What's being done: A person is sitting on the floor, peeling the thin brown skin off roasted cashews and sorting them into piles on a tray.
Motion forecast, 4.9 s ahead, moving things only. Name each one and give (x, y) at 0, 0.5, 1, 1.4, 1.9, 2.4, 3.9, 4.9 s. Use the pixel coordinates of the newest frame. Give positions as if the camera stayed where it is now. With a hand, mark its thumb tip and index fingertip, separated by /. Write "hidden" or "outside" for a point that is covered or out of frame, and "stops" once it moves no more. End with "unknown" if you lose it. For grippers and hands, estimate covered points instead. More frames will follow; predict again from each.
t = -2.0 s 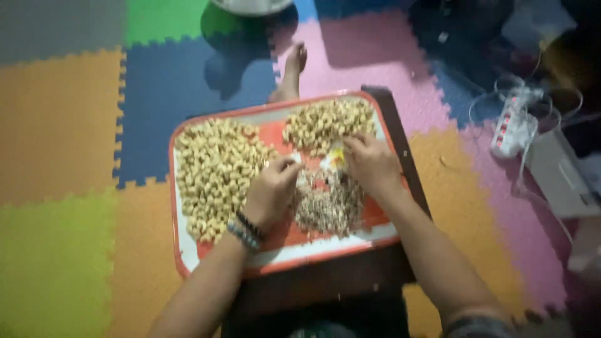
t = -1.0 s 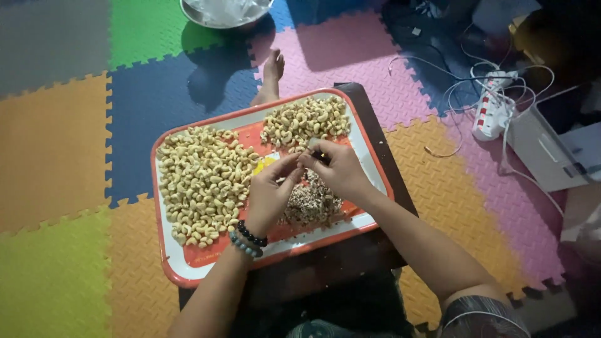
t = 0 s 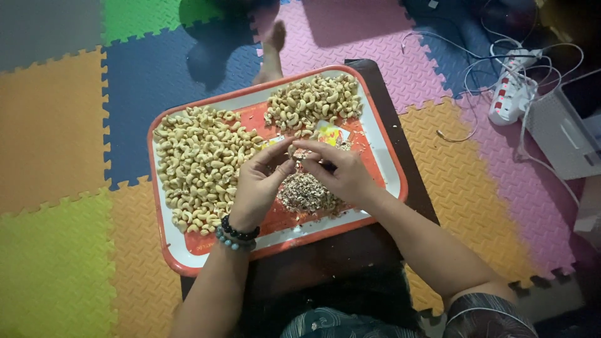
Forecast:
small black-handled peeling knife: (325, 163) (326, 164) (326, 164) (326, 166) (327, 164) (339, 166) (341, 165) (326, 166)
left hand: (294, 162)/(290, 138) (283, 154)/(288, 143) (296, 162)/(295, 144) (294, 163)/(294, 148) (293, 163)/(293, 146) (290, 160)/(297, 153) (306, 173)/(300, 158) (301, 165)/(293, 146)

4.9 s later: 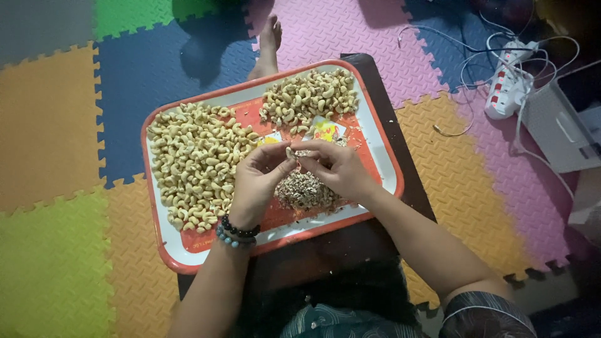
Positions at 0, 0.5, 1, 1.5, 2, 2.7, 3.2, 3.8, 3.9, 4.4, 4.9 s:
small black-handled peeling knife: (323, 161) (324, 162) (340, 160) (338, 148) (322, 161) (325, 159) (352, 140) (350, 146) (347, 148) (332, 135) (323, 140)
left hand: (298, 160)/(290, 141) (291, 158)/(291, 143) (281, 151)/(294, 148) (273, 146)/(286, 154) (276, 148)/(288, 150) (279, 151)/(290, 154) (226, 134)/(238, 124) (301, 173)/(308, 161) (300, 172)/(309, 160) (268, 151)/(266, 128) (290, 152)/(290, 141)
right hand: (303, 159)/(295, 146) (303, 159)/(293, 141) (310, 152)/(299, 145) (315, 143)/(310, 128) (304, 156)/(295, 141) (307, 152)/(295, 142) (333, 129)/(325, 108) (324, 140)/(316, 115) (323, 141)/(316, 118) (299, 132)/(284, 114) (308, 155)/(300, 116)

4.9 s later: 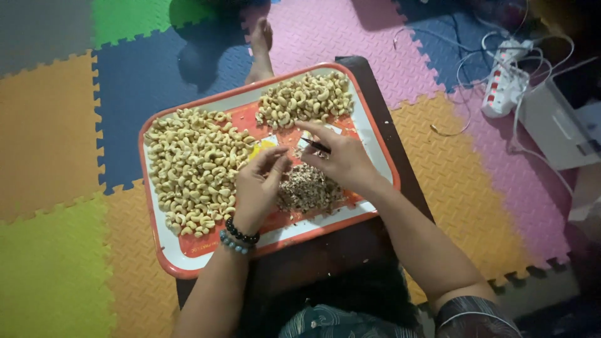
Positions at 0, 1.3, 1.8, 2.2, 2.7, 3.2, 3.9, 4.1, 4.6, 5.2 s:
small black-handled peeling knife: (317, 146) (331, 148) (341, 137) (344, 159) (339, 165) (339, 149) (338, 151) (331, 157) (324, 164) (322, 161)
cashew nut with brown skin: hidden hidden hidden (282, 151) (277, 151) (296, 166) (302, 162) (296, 158) stops
left hand: (285, 158)/(285, 147) (295, 175)/(292, 166) (289, 162)/(289, 149) (277, 153)/(280, 146) (271, 152)/(274, 146) (301, 173)/(300, 162) (301, 166)/(304, 156) (290, 159)/(296, 155) (285, 155)/(291, 157) (288, 158)/(290, 154)
right hand: (303, 161)/(294, 122) (327, 157)/(313, 127) (327, 136)/(325, 108) (335, 181)/(316, 154) (342, 187)/(315, 164) (320, 168)/(310, 136) (319, 146)/(309, 123) (312, 153)/(299, 139) (304, 163)/(292, 149) (301, 159)/(291, 147)

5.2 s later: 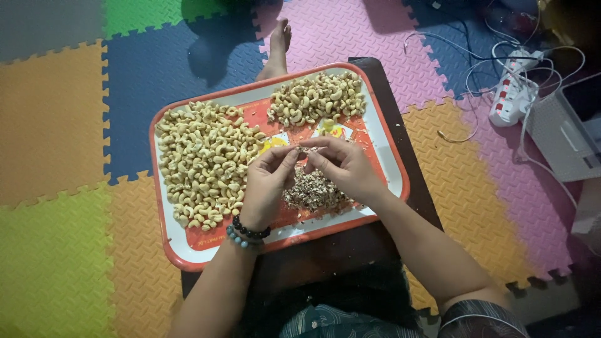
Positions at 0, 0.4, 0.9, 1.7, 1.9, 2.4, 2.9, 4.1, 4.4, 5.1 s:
left hand: (296, 154)/(298, 149) (293, 154)/(289, 146) (284, 150)/(279, 146) (287, 155)/(286, 141) (291, 155)/(288, 140) (295, 157)/(291, 141) (296, 158)/(295, 147) (295, 155)/(294, 143) (298, 157)/(296, 144) (298, 158)/(298, 149)

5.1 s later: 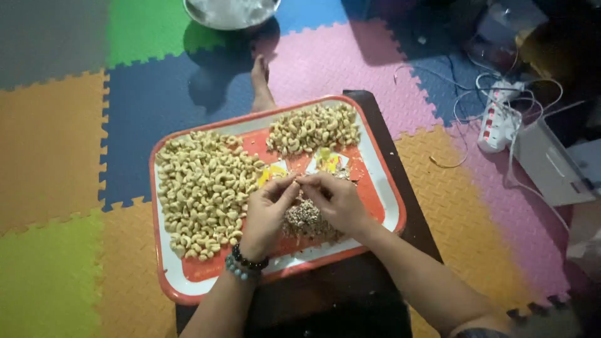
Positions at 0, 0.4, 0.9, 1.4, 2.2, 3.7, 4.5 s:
right hand: (306, 186)/(301, 183) (310, 188)/(305, 183) (308, 190)/(301, 172) (305, 194)/(302, 186) (309, 190)/(301, 171) (304, 188)/(303, 186) (302, 192)/(297, 176)

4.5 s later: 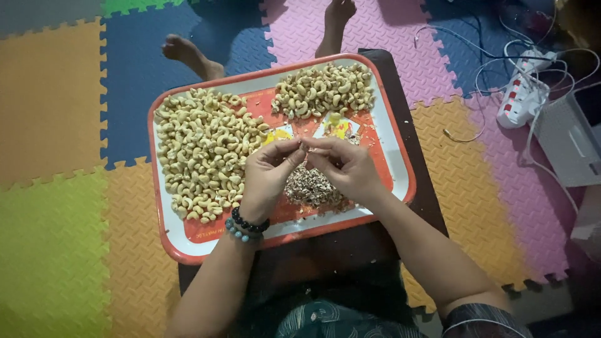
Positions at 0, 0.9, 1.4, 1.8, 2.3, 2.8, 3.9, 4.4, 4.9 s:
left hand: (306, 153)/(301, 142) (296, 147)/(298, 139) (292, 142)/(298, 138) (302, 149)/(303, 138) (303, 152)/(304, 142) (304, 150)/(304, 141) (299, 147)/(300, 140) (299, 145)/(298, 139) (303, 149)/(301, 141)
right hand: (308, 157)/(304, 140) (313, 152)/(305, 138) (311, 153)/(304, 137) (311, 153)/(302, 137) (314, 146)/(304, 138) (313, 150)/(304, 138) stops

